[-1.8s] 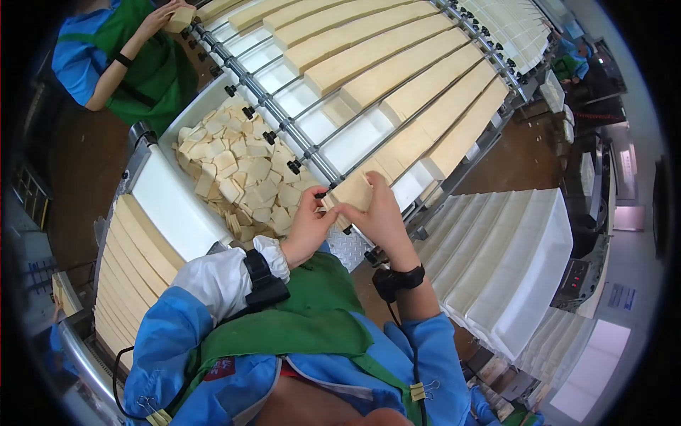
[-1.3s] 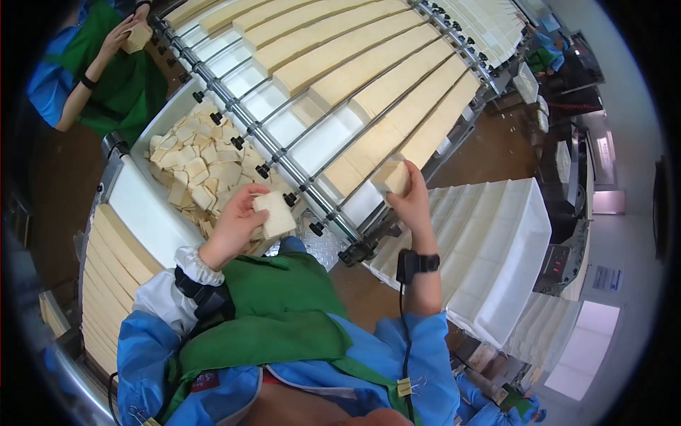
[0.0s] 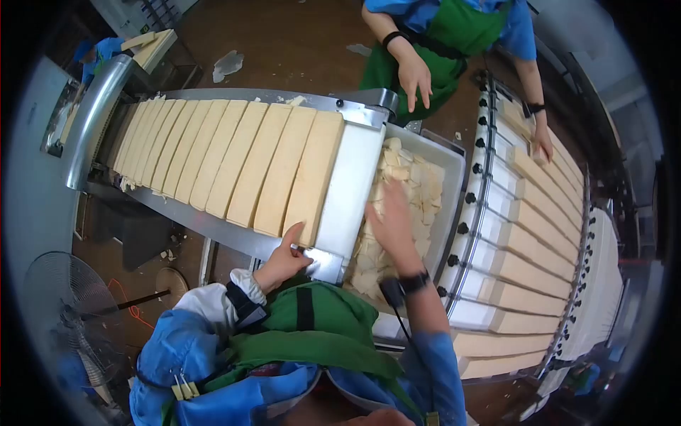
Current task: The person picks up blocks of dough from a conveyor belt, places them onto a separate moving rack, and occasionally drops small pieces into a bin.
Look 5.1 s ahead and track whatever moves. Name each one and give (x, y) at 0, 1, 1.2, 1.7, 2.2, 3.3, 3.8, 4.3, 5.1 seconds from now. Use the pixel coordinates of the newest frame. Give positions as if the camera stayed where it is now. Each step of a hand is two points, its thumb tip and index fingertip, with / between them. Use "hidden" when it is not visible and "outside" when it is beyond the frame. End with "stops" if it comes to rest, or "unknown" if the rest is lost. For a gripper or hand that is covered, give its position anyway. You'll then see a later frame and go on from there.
long dough block: (315, 176) (339, 181) (363, 189) (456, 277) (466, 323) (488, 328) (488, 328) (488, 328) hidden
long dough block: (284, 170) (284, 170) (284, 170) (284, 170) hidden hidden hidden hidden (296, 182)
thin dough slice: hidden hidden hidden hidden hidden (421, 296) (393, 265) (365, 254) (326, 239)
short dough chunk: hidden hidden hidden hidden hidden (473, 345) (462, 374) hidden hidden
left hand: (311, 262)/(303, 227) (322, 247)/(308, 205) (329, 237)/(316, 199) (391, 269)/(402, 235) (434, 341)/(451, 307) (440, 306)/(456, 292) (408, 275)/(421, 259) (381, 244)/(388, 224) (271, 246)/(271, 215)
right hand: (371, 207)/(383, 183) (365, 145)/(384, 135) (393, 182)/(401, 150) (463, 298)/(483, 275) (483, 326)/(503, 309) (460, 353)/(489, 340) (445, 373)/(478, 373) (453, 365)/(482, 367) (301, 141)/(312, 118)

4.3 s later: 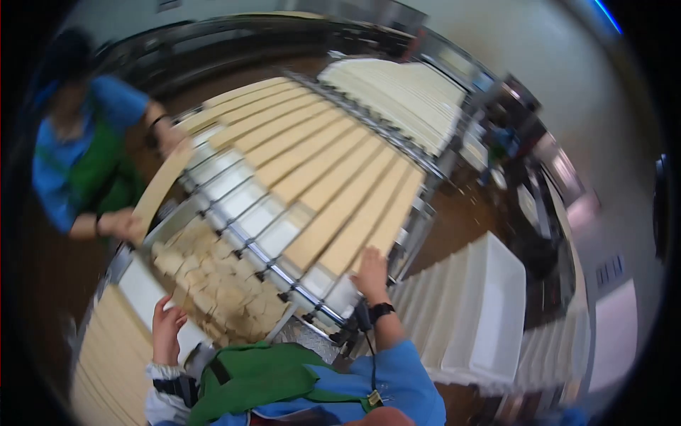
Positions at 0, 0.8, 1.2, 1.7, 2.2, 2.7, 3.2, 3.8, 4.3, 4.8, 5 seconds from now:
long dough block: hidden (132, 341) (128, 343) (144, 320) (173, 301) (245, 250) (264, 234) (261, 230) (273, 199) stops
thin dough slice: (202, 321) (188, 343) (188, 343) (188, 343) (188, 343) (188, 343) (188, 343) (188, 343) (188, 343) hidden hidden
short dough chunk: hidden hidden hidden hidden hidden hidden hidden hidden (252, 238) (263, 207) (274, 198)
left hand: (177, 310)/(170, 296) (171, 383)/(156, 370) (164, 378)/(154, 366) (172, 361)/(150, 349) (173, 343)/(154, 327) (227, 293)/(203, 266) (245, 275)/(222, 250) (239, 267)/(224, 253) (225, 270)/(210, 247) (191, 308)/(172, 296) (189, 313)/(171, 302)
right hand: (353, 277)/(368, 248) (115, 317)/(104, 299) (110, 311)/(104, 292) (138, 282)/(145, 259) (203, 285)/(190, 269) (274, 224)/(281, 210) (281, 211)/(305, 204) (259, 244)/(271, 233) (247, 245)/(260, 207) (254, 219)/(270, 185) (266, 208)/(286, 179)

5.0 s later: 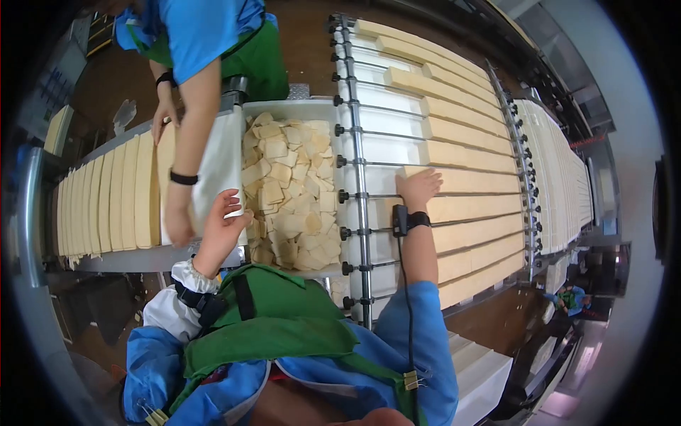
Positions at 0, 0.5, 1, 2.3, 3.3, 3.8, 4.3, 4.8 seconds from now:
long dough block: (146, 190) (146, 190) (142, 195) (199, 199) (405, 140) (412, 141) stops
thin dough slice: hidden hidden hidden hidden hidden (333, 132) (331, 167) hidden
short dough chunk: hidden hidden hidden hidden hidden (360, 131) (395, 172) (397, 176)
left hand: (248, 218)/(238, 192) (163, 237)/(149, 226) (150, 243)/(140, 231) (176, 228)/(169, 203) (358, 132)/(339, 111) (338, 134)/(332, 128) (324, 168)/(324, 151) (270, 197)/(262, 174)
right hand: (398, 176)/(436, 170) (251, 157)/(247, 132) (135, 162)/(136, 140) (235, 195)/(231, 171) (390, 144)/(404, 142) (355, 134)/(378, 128) (384, 177)/(415, 163) (384, 177)/(424, 170)

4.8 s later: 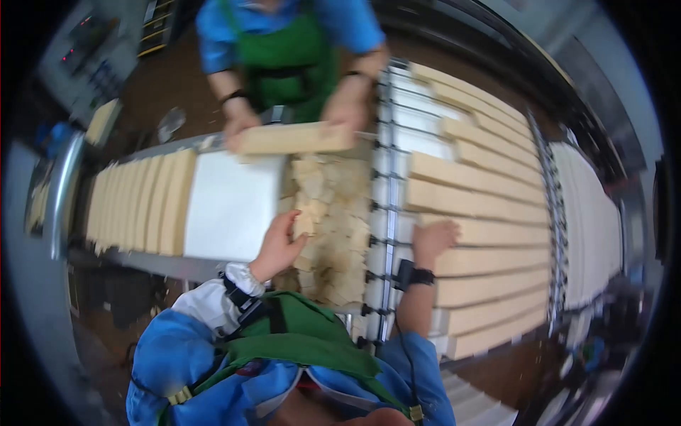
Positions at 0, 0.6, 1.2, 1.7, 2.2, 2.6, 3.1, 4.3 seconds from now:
long dough block: (177, 202) (168, 202) (166, 205) (176, 201) (208, 218) (276, 251) (388, 378) (423, 376)
left hand: (302, 236)/(298, 213) (187, 252)/(172, 239) (175, 249)/(166, 233) (185, 248)/(173, 232) (197, 247)/(192, 221) (239, 258)/(242, 227) (335, 393)/(354, 365) (362, 367)/(381, 347)
right hand: (416, 225)/(455, 222) (219, 192)/(221, 170) (178, 172)/(181, 155) (186, 167)/(197, 150) (238, 230)/(249, 196) (316, 262)/(327, 243) (417, 372)/(428, 347) (376, 374)/(409, 360)

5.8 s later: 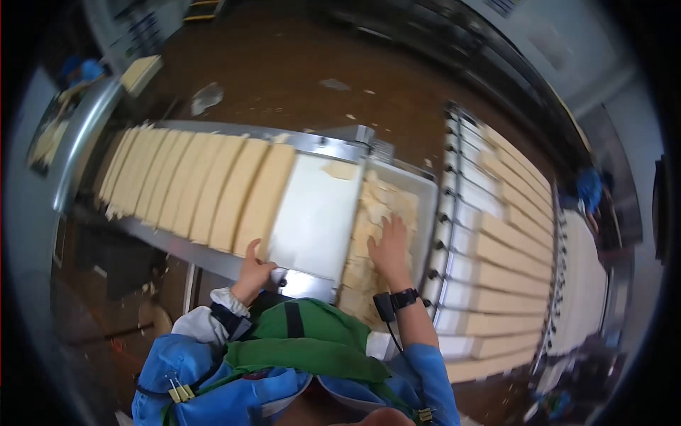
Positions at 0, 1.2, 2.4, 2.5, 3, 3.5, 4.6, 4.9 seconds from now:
long dough block: (266, 197) (302, 213) (444, 357) (449, 358) (465, 357) (478, 354) hidden hidden
long dough block: (238, 194) (238, 194) (238, 194) (238, 194) (238, 194) (238, 194) (238, 194) (285, 209)
left hand: (274, 266)/(258, 239) (273, 255)/(269, 221) (422, 378)/(432, 354) (430, 377)/(438, 352) (438, 355)/(438, 330) (424, 351)/(443, 332) (280, 271)/(266, 253) (267, 271)/(255, 242)
right hand: (371, 239)/(385, 218) (332, 183)/(356, 177) (454, 363)/(466, 339) (458, 361)/(468, 341) (448, 362)/(454, 360) (439, 359)/(464, 347) (379, 243)/(395, 217) (281, 176)/(292, 153)

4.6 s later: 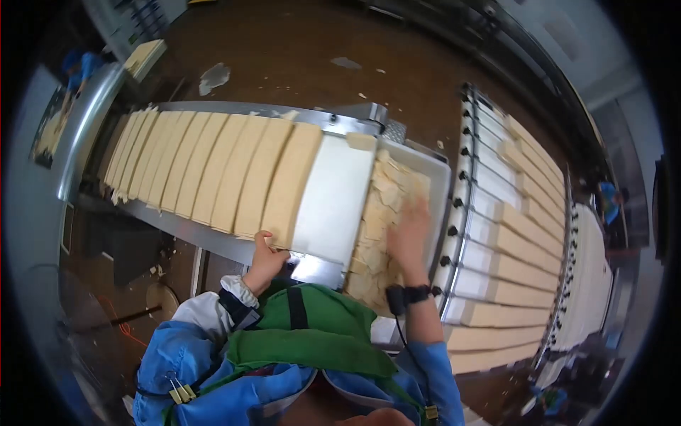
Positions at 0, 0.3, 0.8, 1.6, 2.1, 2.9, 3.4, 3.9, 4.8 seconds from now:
long dough block: (293, 183) (287, 186) (291, 191) (367, 224) (451, 281) (469, 282) (500, 292) (500, 292) hidden
long dough block: (263, 177) (263, 177) (263, 177) (263, 177) (263, 177) (263, 177) (263, 177) (263, 177) (316, 201)
thin dough slice: hidden hidden hidden hidden hidden (435, 272) (465, 263) hidden hidden
short dough chunk: hidden hidden hidden hidden hidden (464, 281) (489, 262) (488, 257) hidden
left hand: (286, 255)/(272, 236) (273, 255)/(261, 225) (278, 244)/(274, 218) (327, 238)/(324, 212) (436, 296)/(445, 261) (436, 275)/(439, 258) (460, 265)/(469, 246) (395, 251)/(388, 223) (300, 261)/(286, 229)
right hand: (391, 227)/(409, 201) (288, 155)/(300, 131) (295, 141)/(310, 125) (406, 239)/(411, 212) (479, 297)/(490, 270) (462, 287)/(481, 281) (484, 265)/(508, 253) (478, 253)/(504, 252) (308, 152)/(320, 131)

